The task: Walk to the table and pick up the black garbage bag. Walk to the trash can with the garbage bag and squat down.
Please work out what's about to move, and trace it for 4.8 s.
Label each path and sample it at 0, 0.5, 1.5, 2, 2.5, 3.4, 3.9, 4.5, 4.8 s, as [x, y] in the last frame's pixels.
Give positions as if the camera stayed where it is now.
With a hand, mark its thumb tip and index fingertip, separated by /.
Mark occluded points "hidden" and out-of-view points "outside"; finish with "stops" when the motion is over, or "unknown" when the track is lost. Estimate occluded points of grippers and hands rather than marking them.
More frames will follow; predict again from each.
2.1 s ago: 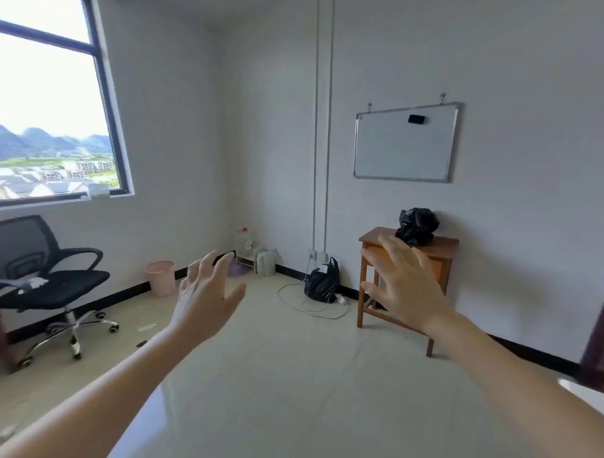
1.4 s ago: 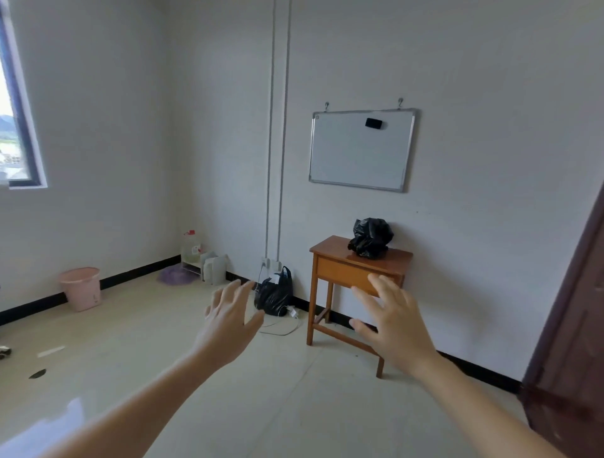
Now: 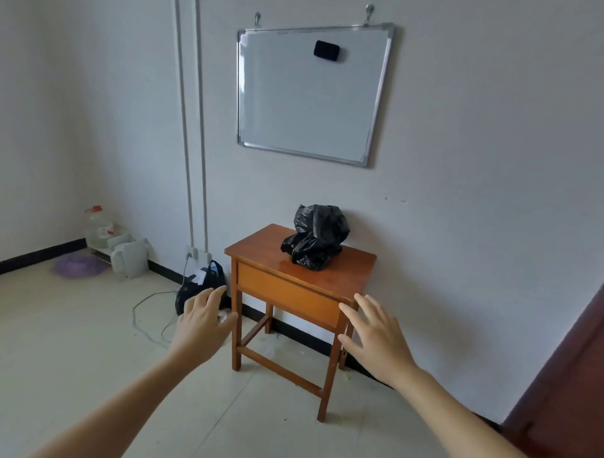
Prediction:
black garbage bag: [316, 236] [316, 236] [316, 236] [314, 236] [323, 254] [304, 235] [232, 281] [116, 312] [43, 331]
left hand: [234, 308]/[221, 281] [262, 251]/[252, 237] [303, 229]/[294, 223] [317, 240]/[300, 231] [316, 262]/[305, 251] [287, 240]/[289, 230] [201, 282]/[206, 276] [64, 320]/[63, 319] outside
right hand: [338, 330]/[340, 298] [333, 259]/[334, 242] [335, 224]/[332, 216] [314, 222]/[309, 216] [333, 262]/[324, 251] [309, 231]/[300, 224] [232, 262]/[222, 259] [120, 284]/[110, 282] [50, 300]/[34, 301]

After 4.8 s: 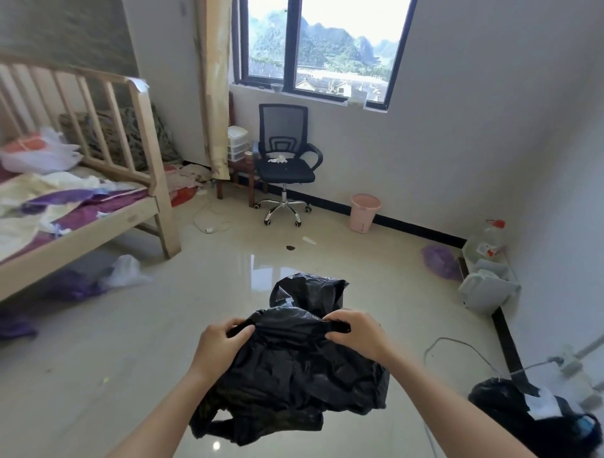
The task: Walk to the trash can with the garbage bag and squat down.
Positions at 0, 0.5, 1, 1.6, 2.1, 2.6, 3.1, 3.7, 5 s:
black garbage bag: [293, 359] [273, 258] [310, 222] [326, 198] [351, 185] [363, 171] [365, 166] [369, 188] [360, 221]
left hand: [252, 329]/[255, 327] [252, 236]/[255, 236] [294, 203]/[296, 203] [312, 186]/[314, 185] [341, 173]/[342, 173] [353, 161]/[354, 162] [357, 159]/[358, 157] [362, 178]/[361, 179] [355, 211]/[356, 205]
right hand: [325, 333]/[321, 319] [305, 251]/[304, 244] [335, 218]/[334, 214] [344, 194]/[344, 193] [367, 183]/[368, 183] [376, 170]/[375, 171] [375, 166]/[376, 167] [379, 185]/[379, 187] [364, 211]/[364, 206]

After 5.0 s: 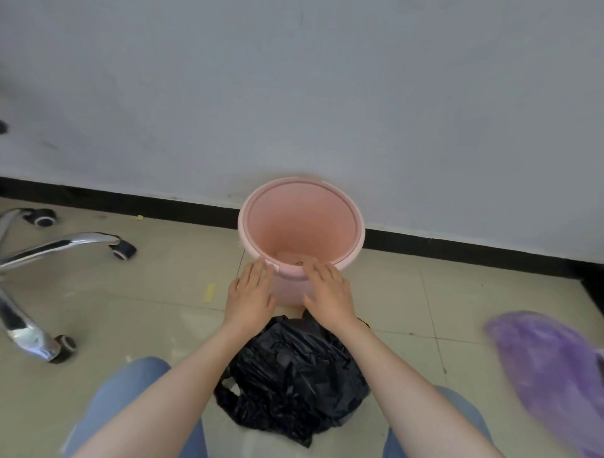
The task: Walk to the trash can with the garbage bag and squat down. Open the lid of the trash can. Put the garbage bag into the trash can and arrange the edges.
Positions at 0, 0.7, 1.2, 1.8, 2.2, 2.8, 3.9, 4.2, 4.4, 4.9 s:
black garbage bag: [293, 376] [293, 376] [293, 376] [293, 376] [293, 376] [293, 376] [309, 376] [344, 371] [382, 374] [498, 354]
pink ring lid: [301, 224] [301, 224] [296, 243] [301, 203] [300, 145] [305, 134] stops
left hand: [270, 292]/[268, 259] [265, 303]/[269, 267] [270, 317]/[256, 275] [256, 318]/[252, 274] [258, 321]/[256, 271] [254, 325]/[258, 272] [291, 372]/[286, 333] [326, 385]/[325, 339] [375, 387]/[368, 331] [448, 333]/[422, 287]
right hand: [306, 290]/[305, 260] [316, 294]/[314, 278] [317, 295]/[314, 280] [318, 207]/[314, 202] [329, 101]/[328, 89] [324, 138]/[336, 94] [341, 413]/[333, 356] [400, 408]/[395, 388] [462, 398]/[455, 377] [552, 317]/[572, 307]

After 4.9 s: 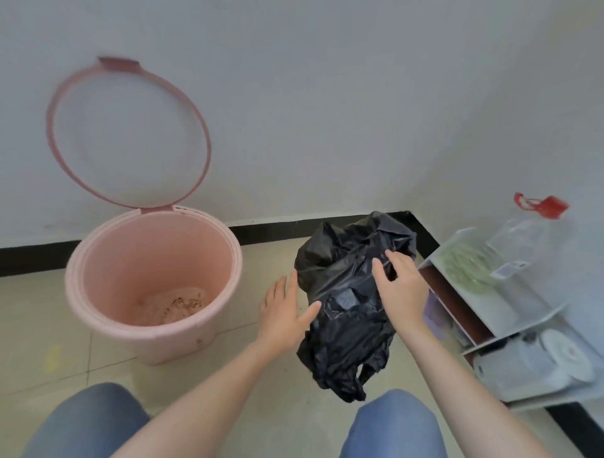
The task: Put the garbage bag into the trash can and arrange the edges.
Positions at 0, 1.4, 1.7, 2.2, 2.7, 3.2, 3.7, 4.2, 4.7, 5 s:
black garbage bag: [351, 300] [202, 263] [245, 263] [238, 266] [226, 279] [172, 285] [173, 280] [160, 284] [167, 256] [162, 260]
left hand: [318, 298]/[292, 267] [142, 250]/[99, 227] [161, 285]/[140, 264] [238, 315]/[226, 242] [221, 293]/[222, 268] [129, 283]/[102, 231] [155, 287]/[134, 264] [173, 322]/[167, 298] [42, 272]/[49, 263] [51, 290]/[55, 251]
right hand: [377, 260]/[386, 248] [170, 268]/[171, 246] [182, 295]/[190, 297] [252, 250]/[258, 218] [247, 266]/[238, 258] [190, 284]/[211, 286] [192, 245]/[198, 241] [197, 271]/[185, 256] [255, 216]/[237, 208] [236, 222]/[235, 209]

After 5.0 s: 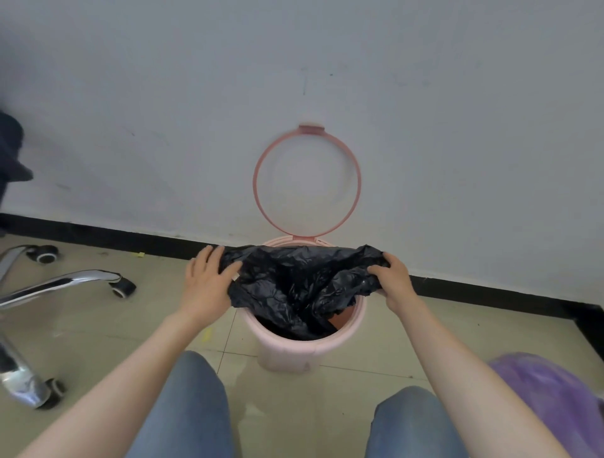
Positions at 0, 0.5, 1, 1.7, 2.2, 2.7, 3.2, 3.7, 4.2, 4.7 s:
black garbage bag: [302, 285] [296, 283] [292, 279] [298, 303] [293, 297] [296, 305] [290, 313] stops
left hand: [229, 285]/[238, 257] [262, 322]/[268, 325] [209, 300]/[219, 300] [244, 372]/[251, 375] [296, 351]/[287, 306] [287, 352]/[289, 318] [283, 367]/[280, 336] [276, 286]/[268, 257] [263, 264]/[244, 261] [258, 282]/[254, 261]
right hand: [369, 268]/[370, 256] [383, 257]/[385, 234] [361, 306]/[352, 303] [374, 367]/[359, 350] [364, 358]/[354, 325] [340, 305]/[356, 279] [359, 294]/[362, 277] [333, 293]/[341, 261] [330, 298]/[342, 261] [326, 280]/[336, 261]

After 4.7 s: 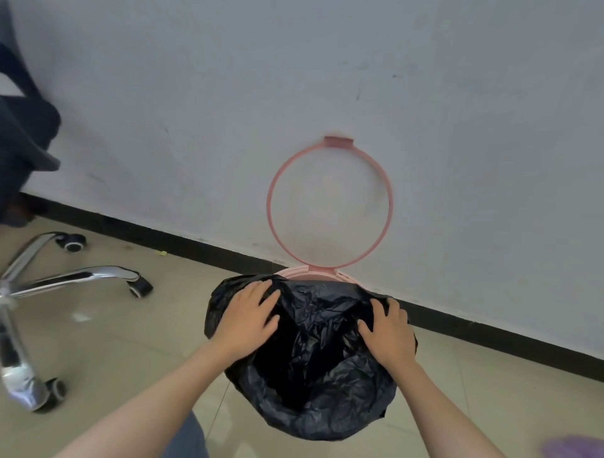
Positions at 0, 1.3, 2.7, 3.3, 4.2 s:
black garbage bag: [311, 351] [306, 345] [320, 363] [333, 411] [338, 405]
pink trash can: [313, 345] [313, 345] [320, 363] [333, 411] [337, 408]
left hand: [280, 312]/[278, 284] [273, 376]/[271, 321] [289, 339]/[269, 299] [286, 366]/[264, 333] [288, 353]/[284, 322]
right hand: [359, 317]/[373, 295] [361, 369]/[365, 347] [371, 368]/[393, 329] [311, 326]/[310, 304] [301, 344]/[302, 344]

